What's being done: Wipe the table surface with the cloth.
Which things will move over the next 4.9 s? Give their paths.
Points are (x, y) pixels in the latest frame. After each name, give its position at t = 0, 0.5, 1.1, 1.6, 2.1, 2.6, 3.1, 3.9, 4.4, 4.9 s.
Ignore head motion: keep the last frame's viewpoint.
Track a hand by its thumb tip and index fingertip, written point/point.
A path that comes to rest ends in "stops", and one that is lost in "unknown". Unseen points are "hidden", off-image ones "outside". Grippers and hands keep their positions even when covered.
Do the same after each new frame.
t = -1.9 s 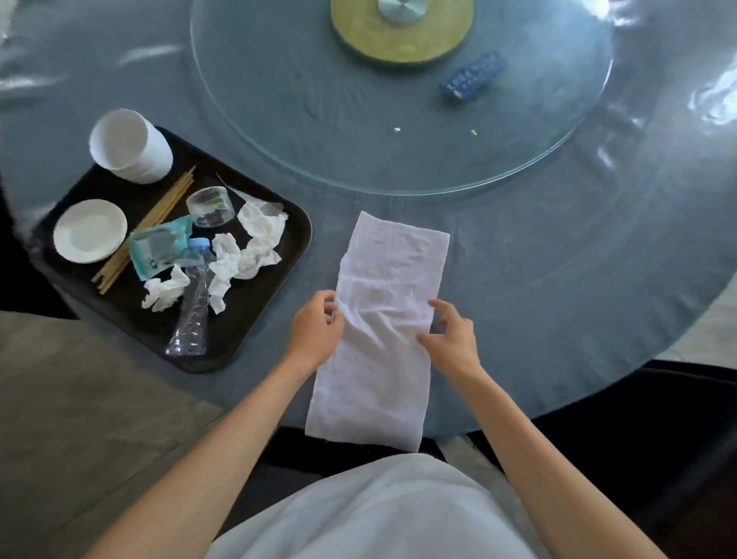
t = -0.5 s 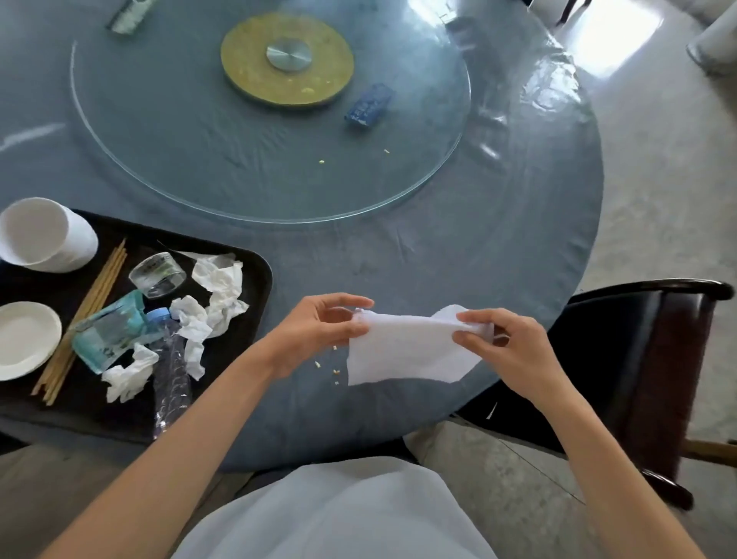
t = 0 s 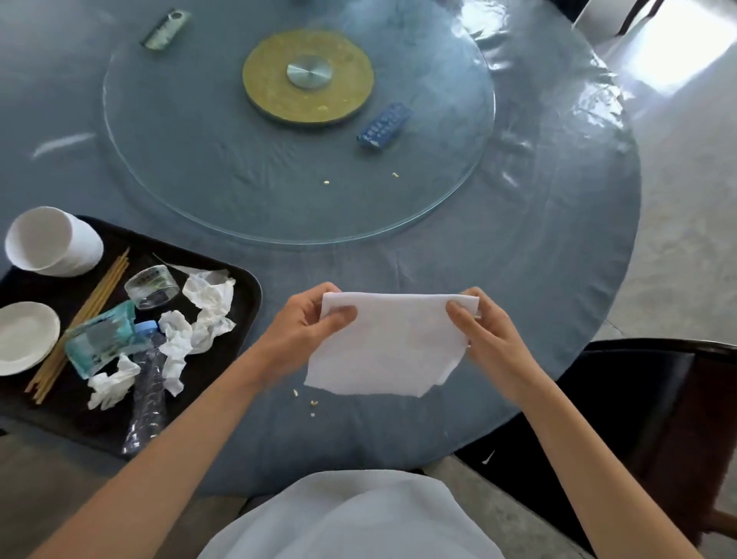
white cloth: (389, 342) (376, 338) (366, 289) (325, 113) (314, 123) (308, 126) (297, 189) (321, 109) (339, 199) (342, 158)
left hand: (353, 311)/(345, 319) (361, 340)/(352, 281) (331, 268)/(343, 267) (279, 118)/(314, 92) (297, 149)/(307, 119) (284, 148)/(293, 123) (276, 216)/(281, 189) (291, 128)/(314, 98) (298, 222)/(326, 200) (290, 184)/(324, 145)
right hand: (451, 305)/(454, 318) (406, 310)/(399, 303) (376, 303)/(367, 271) (371, 117)/(322, 96) (340, 143)/(312, 123) (319, 146)/(300, 121) (325, 212)/(290, 187) (373, 119)/(328, 98) (381, 226)/(340, 200) (384, 177)/(339, 159)

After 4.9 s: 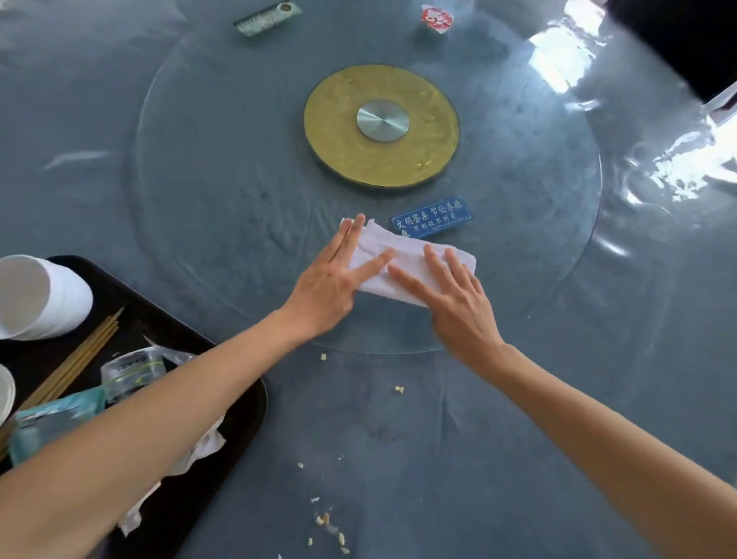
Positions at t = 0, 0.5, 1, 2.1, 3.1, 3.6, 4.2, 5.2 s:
white cloth: (405, 264) (399, 234) (360, 267) (393, 178) (407, 165) (326, 318) (339, 256) (375, 211)
left hand: (332, 281)/(387, 243) (345, 272)/(332, 242) (282, 253)/(290, 222) (300, 225)/(289, 202) (289, 223)/(285, 195) (262, 204)/(259, 180) (257, 215)/(259, 190) (272, 227)/(252, 200)
right hand: (455, 301)/(401, 264) (384, 258)/(380, 225) (346, 300)/(338, 270) (400, 184)/(378, 163) (401, 163)/(391, 136) (350, 311)/(322, 315) (337, 266)/(331, 260) (375, 213)/(368, 206)

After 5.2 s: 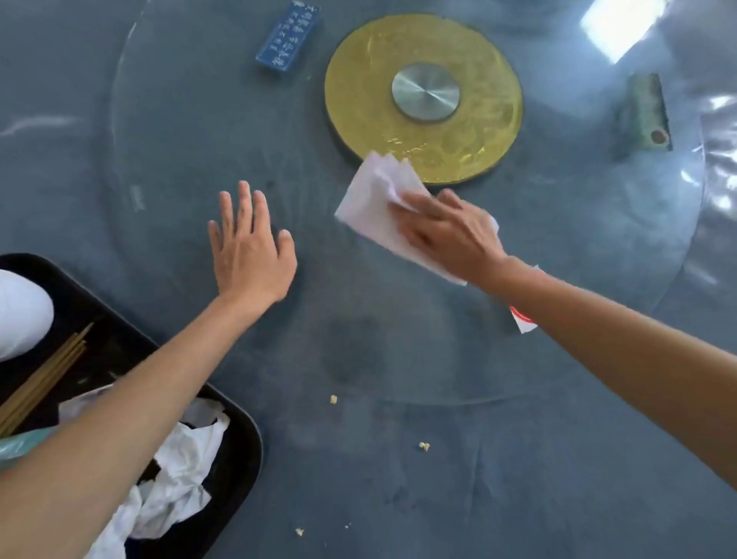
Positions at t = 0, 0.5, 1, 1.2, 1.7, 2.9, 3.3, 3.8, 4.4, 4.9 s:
white cloth: (409, 219) (353, 308) (460, 149) (382, 263) (470, 161) (400, 308) (422, 254) (571, 206) (458, 333) (500, 501)
left hand: (277, 232)/(253, 195) (289, 242)/(292, 204) (334, 279)/(321, 239) (309, 267)/(304, 227) (321, 281)/(310, 244) (283, 249)/(276, 212) (325, 268)/(321, 228) (295, 253)/(293, 215) (336, 303)/(335, 271) (412, 465)/(427, 455)
right hand: (409, 223)/(400, 211) (358, 335)/(350, 322) (445, 158)/(445, 148) (389, 281)/(378, 283) (451, 156)/(452, 147) (416, 306)/(394, 303) (437, 269)/(418, 267) (581, 208)/(563, 211) (477, 334)/(456, 312) (526, 502)/(514, 470)

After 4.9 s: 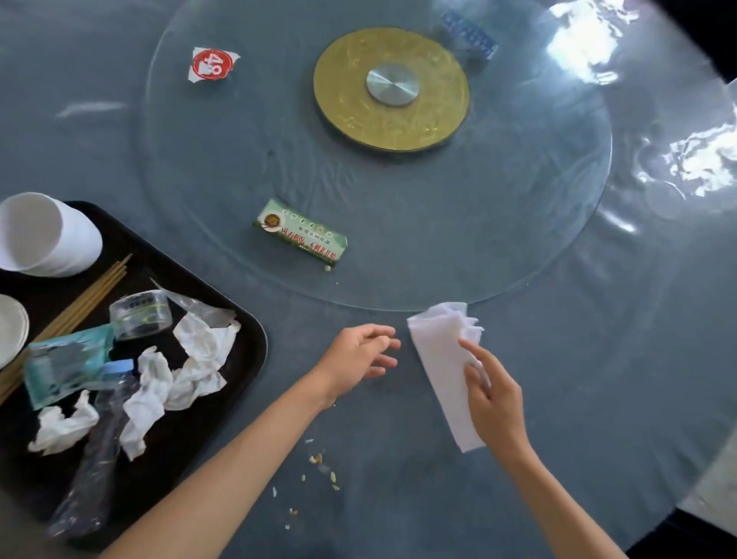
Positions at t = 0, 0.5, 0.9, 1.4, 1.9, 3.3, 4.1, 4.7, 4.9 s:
white cloth: (453, 371) (453, 354) (440, 359) (451, 365) (437, 359) (329, 315) (343, 339) (328, 385) (315, 472)
food crumbs: (317, 466) (317, 466) (317, 466) (317, 466) (317, 466) (317, 466) (317, 466) (317, 466) (311, 482)
left hand: (383, 340)/(395, 337) (347, 341)/(357, 343) (352, 350)/(365, 344) (389, 353)/(400, 331) (389, 358)/(398, 328) (291, 350)/(305, 337) (300, 345)/(328, 313) (295, 419)/(303, 376) (264, 484)/(280, 475)
right hand: (472, 373)/(461, 344) (433, 351)/(452, 331) (415, 360)/(431, 325) (412, 354)/(416, 324) (415, 372)/(419, 338) (360, 358)/(345, 335) (392, 341)/(379, 316) (375, 398)/(335, 376) (361, 480)/(326, 456)

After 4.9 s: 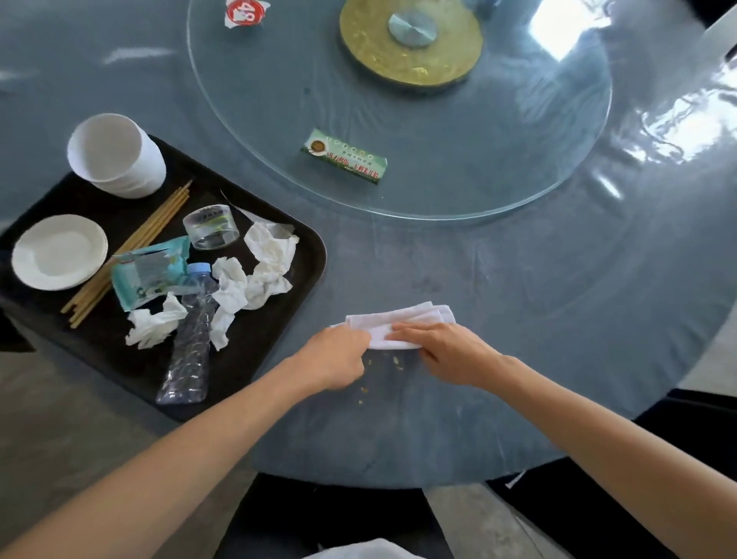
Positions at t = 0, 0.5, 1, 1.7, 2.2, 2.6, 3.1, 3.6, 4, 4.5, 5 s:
white cloth: (395, 326) (398, 273) (396, 344) (422, 339) (451, 349) (445, 354) (445, 354) (445, 354) (445, 354) (445, 354) (436, 351)
small black bin with metal rim: hidden hidden (344, 521) (344, 521) (344, 521) (344, 521) (344, 521) (342, 519) (336, 552) outside outside
food crumbs: (374, 368) (376, 354) (362, 390) (369, 402) stops
left hand: (344, 353)/(353, 352) (344, 293)/(385, 267) (338, 373)/(376, 341) (360, 352)/(407, 321) (400, 383)/(420, 343) (345, 521)/(330, 461) outside outside/(316, 544) outside outside outside
right hand: (427, 345)/(390, 336) (446, 296)/(406, 280) (446, 367)/(400, 355) (498, 365)/(447, 337) (477, 401)/(456, 369) (411, 552)/(385, 529) (358, 532)/(350, 495) (362, 502)/(347, 479) (367, 527)/(348, 499) outside/(365, 545) (449, 384)/(435, 340)

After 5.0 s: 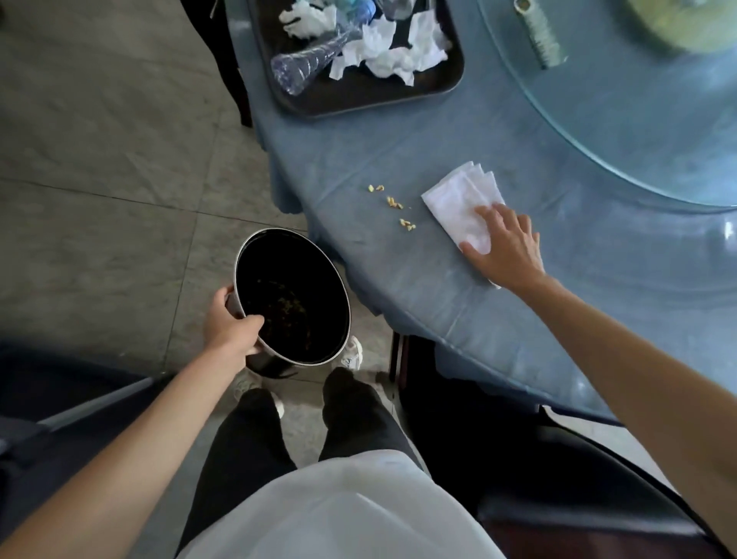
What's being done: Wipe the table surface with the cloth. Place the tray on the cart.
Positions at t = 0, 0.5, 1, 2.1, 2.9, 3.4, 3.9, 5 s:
white cloth: (474, 217) (478, 215) (434, 186) (340, 239) (310, 294) (305, 304) (288, 313) outside
small black bin with metal rim: (291, 299) (296, 290) (301, 276) (302, 280) (274, 308) (273, 314) (261, 320) outside
left hand: (260, 325)/(238, 286) (262, 318)/(237, 281) (269, 301)/(244, 264) (272, 302)/(250, 265) (250, 328)/(238, 310) (256, 332)/(248, 316) (250, 325)/(249, 319) outside
right hand: (462, 248)/(480, 212) (460, 223)/(462, 198) (432, 189)/(425, 155) (345, 254)/(324, 214) (310, 296)/(306, 275) (304, 299)/(303, 285) (287, 308)/(284, 293) outside

